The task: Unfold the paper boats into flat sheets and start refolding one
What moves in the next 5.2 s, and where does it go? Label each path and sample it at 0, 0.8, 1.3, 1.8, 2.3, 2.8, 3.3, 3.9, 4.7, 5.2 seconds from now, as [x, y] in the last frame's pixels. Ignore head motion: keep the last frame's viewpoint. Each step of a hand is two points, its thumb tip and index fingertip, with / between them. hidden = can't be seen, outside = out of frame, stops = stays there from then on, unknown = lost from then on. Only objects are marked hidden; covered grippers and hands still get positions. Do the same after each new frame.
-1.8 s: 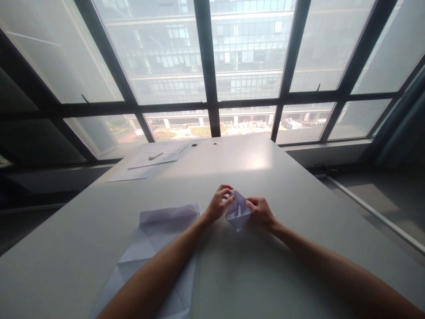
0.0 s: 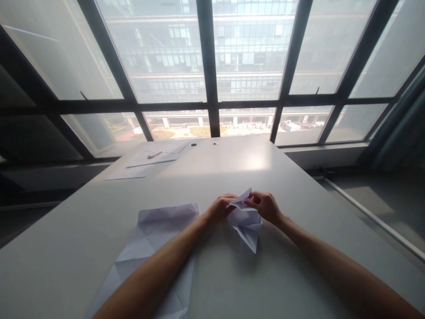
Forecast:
white origami paper: [245, 219] [256, 209] [246, 194] [256, 199] [258, 210] [251, 209] [242, 202] [243, 217] [233, 204] [237, 202]
left hand: [239, 205]/[244, 207] [237, 201]/[236, 185] [233, 199]/[235, 184] [233, 203]/[238, 190] [243, 210]/[235, 212] [246, 222]/[252, 206] [244, 212]/[243, 197] [240, 209]/[239, 194] [233, 202]/[232, 191] [242, 211]/[240, 196]
right hand: [246, 201]/[251, 204] [270, 183]/[269, 189] [267, 179]/[265, 176] [279, 181]/[281, 174] [272, 186]/[272, 175] [267, 188]/[265, 177] [245, 209]/[242, 195] [248, 202]/[246, 192] [240, 219]/[233, 203] [244, 213]/[239, 203]

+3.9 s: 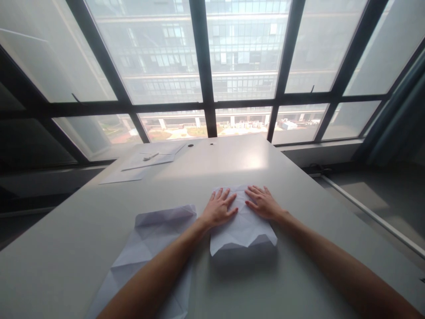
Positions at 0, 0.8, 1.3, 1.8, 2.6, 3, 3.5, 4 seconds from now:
white origami paper: [242, 217] [231, 205] [235, 202] [241, 204] [242, 203] [241, 203] [242, 203] [237, 201]
left hand: [238, 209]/[237, 194] [231, 202]/[230, 191] [240, 211]/[238, 195] [245, 219]/[243, 197] unknown
right hand: [246, 202]/[243, 192] [239, 219]/[231, 203] [242, 213]/[237, 203] [245, 202]/[241, 195] [252, 197]/[248, 190] [250, 200]/[241, 192] [257, 198]/[250, 191] [248, 200]/[242, 193]

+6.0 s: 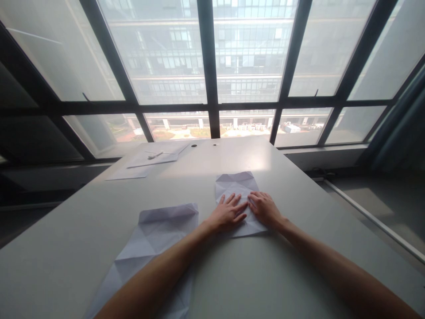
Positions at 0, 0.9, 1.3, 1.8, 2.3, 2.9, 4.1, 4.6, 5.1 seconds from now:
white origami paper: [240, 202] [241, 204] [242, 205] [242, 205] [244, 209] [244, 216] [250, 228] stops
left hand: [247, 217]/[248, 203] [243, 214]/[243, 199] [244, 213]/[241, 197] [244, 212]/[243, 199] [238, 205]/[240, 200] [238, 205]/[236, 196] stops
right hand: [250, 202]/[247, 200] [251, 203]/[246, 199] [250, 202]/[246, 199] [251, 202]/[248, 201] [251, 203]/[246, 201] [248, 202]/[248, 202] [247, 203]/[250, 191] [248, 202]/[251, 191] [251, 200]/[258, 190]

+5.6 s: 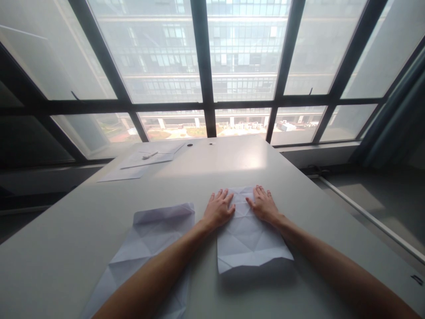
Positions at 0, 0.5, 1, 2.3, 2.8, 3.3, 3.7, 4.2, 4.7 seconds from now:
white origami paper: [248, 226] [246, 223] [245, 222] [242, 211] [242, 209] [242, 207] [239, 204] [238, 200] [238, 199]
right hand: [248, 198]/[254, 188] [247, 201]/[244, 196] [247, 201]/[245, 194] [245, 202]/[243, 197] [244, 201]/[243, 194] [244, 201]/[242, 195] [244, 202]/[241, 199] [243, 206]/[240, 196] [244, 205]/[240, 194]

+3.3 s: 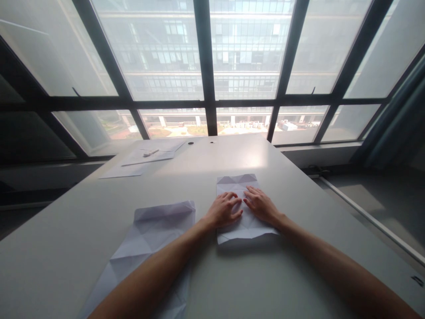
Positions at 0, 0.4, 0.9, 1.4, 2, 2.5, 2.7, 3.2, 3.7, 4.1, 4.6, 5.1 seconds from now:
white origami paper: [242, 206] [239, 203] [238, 198] [238, 198] [238, 197] [236, 196] stops
left hand: [242, 211]/[243, 202] [238, 207]/[240, 198] stops
right hand: [245, 200]/[243, 194] [244, 201]/[242, 198] [243, 205]/[240, 195] [244, 204]/[240, 193] [244, 206]/[239, 198] [243, 204]/[239, 201] [244, 204]/[239, 202] [244, 204]/[239, 200] [245, 204]/[239, 194] stops

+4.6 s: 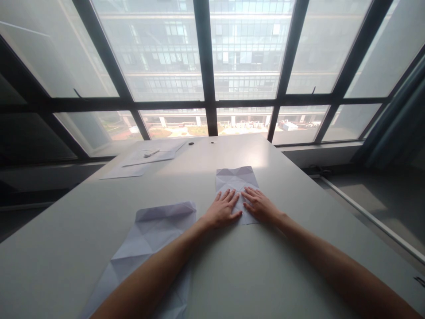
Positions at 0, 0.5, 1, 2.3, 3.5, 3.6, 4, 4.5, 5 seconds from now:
white origami paper: [238, 193] [238, 194] [238, 193] [239, 201] [242, 213] [242, 213] [244, 218] stops
left hand: [242, 212]/[240, 194] [242, 213]/[240, 195] [242, 212]/[238, 193] [234, 203]/[236, 194] [236, 205]/[238, 194] stops

